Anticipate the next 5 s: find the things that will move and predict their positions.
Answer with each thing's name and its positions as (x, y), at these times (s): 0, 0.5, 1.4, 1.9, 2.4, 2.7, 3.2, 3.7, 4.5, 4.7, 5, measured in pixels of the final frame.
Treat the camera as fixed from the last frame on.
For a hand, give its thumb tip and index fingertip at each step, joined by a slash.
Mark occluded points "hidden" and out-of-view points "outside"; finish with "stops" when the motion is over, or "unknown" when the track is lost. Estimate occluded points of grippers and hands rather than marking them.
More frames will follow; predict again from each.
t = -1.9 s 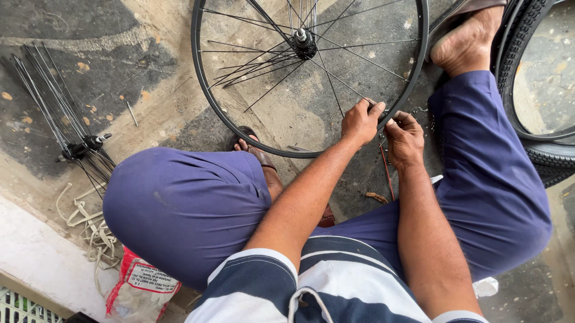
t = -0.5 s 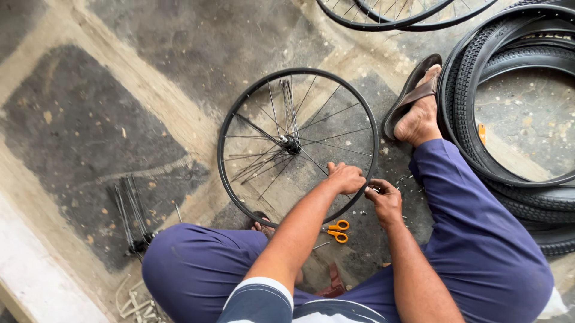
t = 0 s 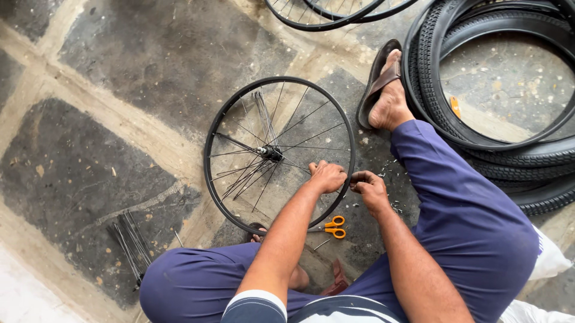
left hand: (343, 175)/(342, 176) (342, 176)/(341, 177) (330, 173)/(316, 172) (343, 188)/(339, 187) (353, 180)/(347, 179) (353, 180)/(347, 179) (354, 178)/(349, 178) (352, 176)/(348, 177) (352, 174)/(350, 163) stops
right hand: (355, 183)/(350, 176) (357, 175)/(356, 176) (353, 183)/(352, 180) (370, 188)/(369, 184) (362, 194)/(363, 188) (361, 193)/(363, 187) (365, 189)/(367, 183) (363, 189)/(366, 183) (352, 177)/(356, 170) stops

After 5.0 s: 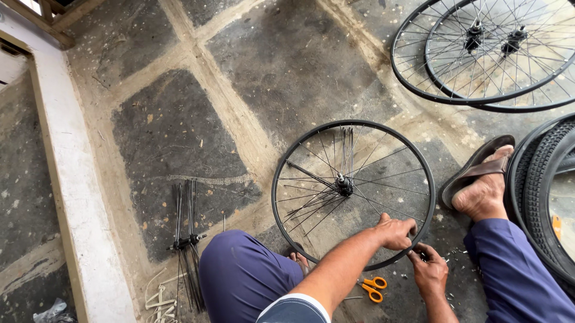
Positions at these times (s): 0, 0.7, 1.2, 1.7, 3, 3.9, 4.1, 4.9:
left hand: (416, 250)/(414, 234) (411, 246)/(418, 235) (409, 251)/(419, 241) (404, 232)/(406, 231) (326, 188)/(328, 185) (373, 229)/(370, 233) (385, 229)/(379, 227) (418, 251)/(417, 262)
right hand: (409, 251)/(415, 245) (417, 252)/(418, 245) (436, 248)/(426, 256) (400, 258)/(400, 263) (403, 256)/(401, 266) (391, 255)/(397, 261) (389, 259)/(398, 266) (443, 271)/(440, 265)

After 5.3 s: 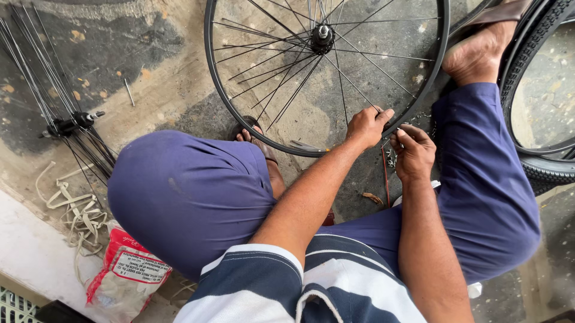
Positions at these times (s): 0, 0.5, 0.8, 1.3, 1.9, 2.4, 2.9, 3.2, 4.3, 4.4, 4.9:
left hand: (392, 111)/(383, 118) (389, 112)/(379, 121) (387, 112)/(377, 122) (385, 113)/(377, 123) (379, 121)/(390, 113) (381, 116)/(387, 101) (383, 113)/(384, 100) (375, 115)/(381, 104) (378, 107)/(386, 99) (379, 106)/(385, 99) (382, 104)/(383, 89)
right hand: (401, 133)/(402, 128) (387, 134)/(391, 130) (385, 135)/(388, 132) (384, 133)/(387, 128) (382, 123)/(387, 116) (379, 119)/(384, 114) (377, 121)/(382, 114) (372, 124)/(378, 117) (368, 124)/(367, 119) stops

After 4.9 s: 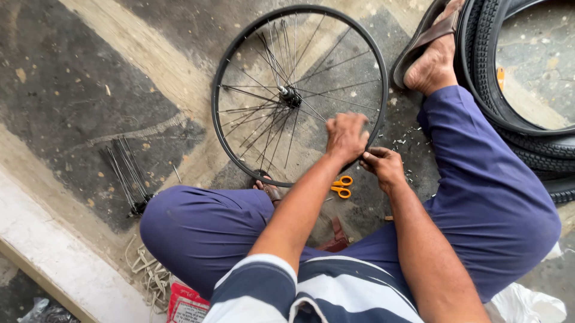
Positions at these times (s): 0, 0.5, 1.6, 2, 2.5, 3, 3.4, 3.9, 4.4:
left hand: (365, 131)/(362, 119) (351, 157)/(348, 155) (370, 146)/(366, 142) (367, 140)/(360, 140) (375, 138)/(375, 129) (372, 138)/(375, 125) (370, 139)/(376, 125) (373, 141)/(374, 127) (368, 142)/(374, 129)
right hand: (365, 152)/(365, 150) (373, 152)/(374, 149) (377, 156)/(385, 153) (376, 153)/(382, 147) (375, 144)/(381, 138) (373, 144)/(378, 139) (371, 144)/(377, 139) stops

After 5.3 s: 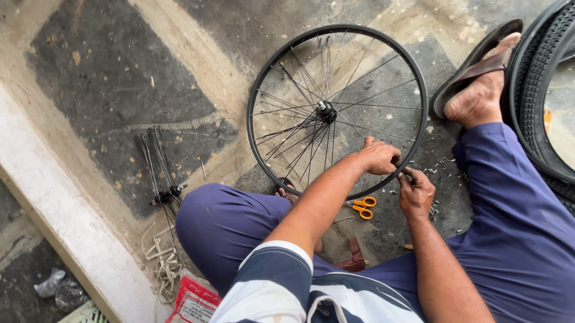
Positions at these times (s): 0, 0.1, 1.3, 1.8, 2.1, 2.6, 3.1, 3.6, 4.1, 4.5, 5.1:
left hand: (398, 173)/(395, 166) (394, 171)/(393, 168) (396, 166)/(396, 165) (334, 159)/(335, 153) (284, 139)/(275, 111) (278, 128)/(271, 102) (321, 147)/(314, 135) (359, 154)/(356, 151) (351, 159)/(341, 160) (362, 175)/(354, 173) (372, 176)/(367, 177)
right hand: (400, 173)/(403, 168) (399, 175)/(403, 169) (398, 176)/(405, 170) (347, 149)/(352, 140) (315, 129)/(319, 117) (320, 123)/(313, 130) (338, 178)/(339, 178) (353, 175)/(355, 170) (347, 195)/(362, 189) (395, 194)/(394, 193) (397, 206)/(394, 203)

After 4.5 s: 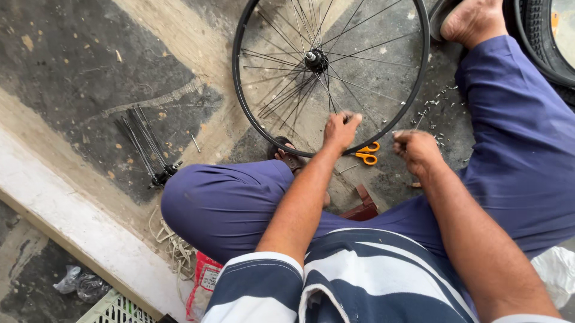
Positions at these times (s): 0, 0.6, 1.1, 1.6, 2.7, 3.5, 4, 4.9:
black spoked bicycle wheel: (323, 61) (315, 63) (315, 65) (306, 55) (298, 53) (299, 59) stops
left hand: (361, 116)/(352, 117) (372, 116)/(367, 118) (376, 118)/(367, 120) (363, 110)/(355, 110) (346, 116)/(351, 103) (368, 106)/(360, 109) (378, 101)/(377, 104) (377, 102)/(378, 108)
right hand: (398, 129)/(397, 128) (401, 143)/(397, 141) (395, 133)/(396, 125) (385, 119)/(382, 110) (390, 97)/(379, 93) (400, 105)/(395, 101) (402, 109)/(400, 105) (386, 112)/(387, 107)

